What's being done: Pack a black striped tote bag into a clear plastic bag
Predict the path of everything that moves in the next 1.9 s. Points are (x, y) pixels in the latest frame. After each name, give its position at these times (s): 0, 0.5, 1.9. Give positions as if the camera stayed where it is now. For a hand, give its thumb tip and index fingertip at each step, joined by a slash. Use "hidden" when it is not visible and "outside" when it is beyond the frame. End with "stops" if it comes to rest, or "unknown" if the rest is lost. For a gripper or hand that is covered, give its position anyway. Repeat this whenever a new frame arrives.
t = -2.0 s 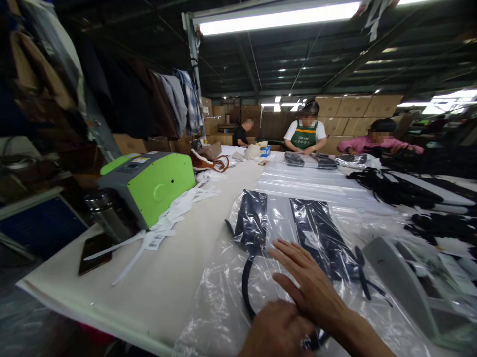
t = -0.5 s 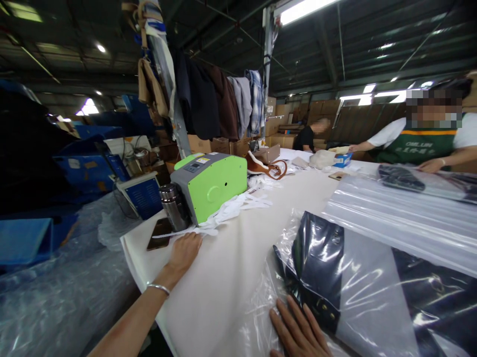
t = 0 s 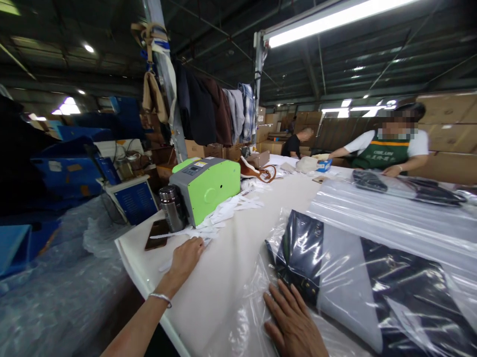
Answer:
white barcode label sheet: (204, 240) hidden outside
right hand: (265, 320)/(260, 294) (265, 317)/(261, 298) outside

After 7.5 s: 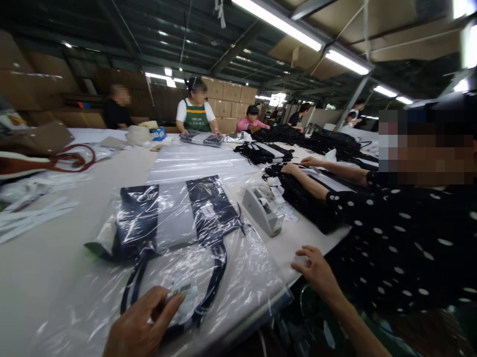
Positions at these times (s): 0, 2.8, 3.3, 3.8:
right hand: (298, 262)/(297, 258) (149, 193)/(154, 194) (155, 199)/(157, 198) (151, 200)/(159, 180)

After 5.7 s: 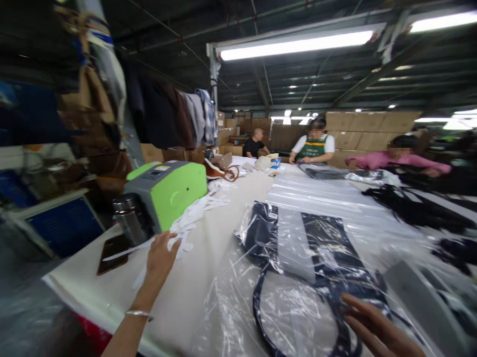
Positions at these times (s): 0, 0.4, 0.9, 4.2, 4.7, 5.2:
black striped tote in clear plastic bag: (294, 260) (294, 260) (294, 260) (287, 250) (288, 250) (317, 274)
left hand: (179, 240)/(177, 236) (255, 278)/(255, 252) (242, 267)/(241, 253) (343, 275)/(343, 270) (354, 290)/(346, 272) outside
right hand: (351, 318)/(343, 299) (347, 326)/(348, 292) (345, 331)/(343, 297) outside outside outside

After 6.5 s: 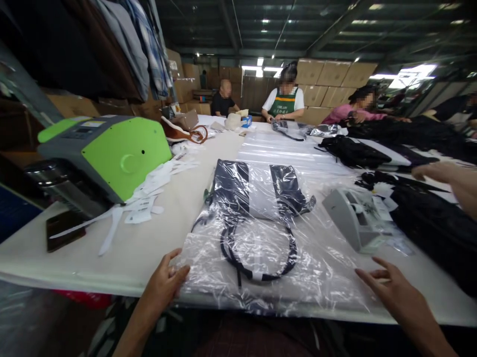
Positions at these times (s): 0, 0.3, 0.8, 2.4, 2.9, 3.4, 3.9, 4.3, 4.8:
black striped tote in clear plastic bag: (261, 213) (263, 215) (261, 223) (250, 210) (258, 203) (262, 206) stops
left hand: (189, 261)/(181, 250) (180, 266)/(175, 254) (170, 271)/(170, 255) (164, 249)/(165, 239) (241, 189)/(240, 179) (230, 190)/(225, 183) (240, 163)/(235, 158) (232, 168)/(226, 164) (234, 165)/(228, 161)
right hand: (358, 269)/(368, 261) outside (232, 293)/(222, 277) (264, 244)/(252, 239) (267, 195)/(273, 185) (278, 191)/(285, 189) (270, 165)/(276, 163) (278, 172)/(284, 170) (278, 166)/(285, 164)

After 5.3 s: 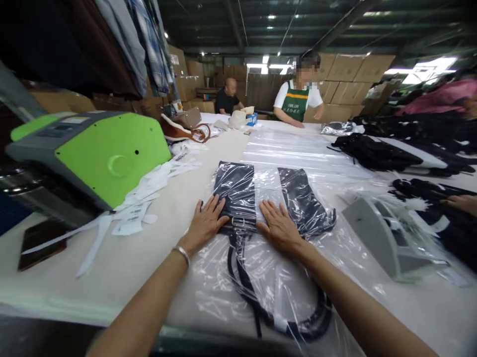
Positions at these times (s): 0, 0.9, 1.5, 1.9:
black striped tote in clear plastic bag: (271, 213) (270, 226) (271, 227) (271, 220)
left hand: (226, 218)/(225, 202) (173, 276)/(169, 279) (160, 316)/(160, 283) (244, 214)/(244, 222)
right hand: (257, 224)/(259, 207) (224, 250)/(217, 228) (220, 260)/(210, 255) (264, 214)/(249, 219)

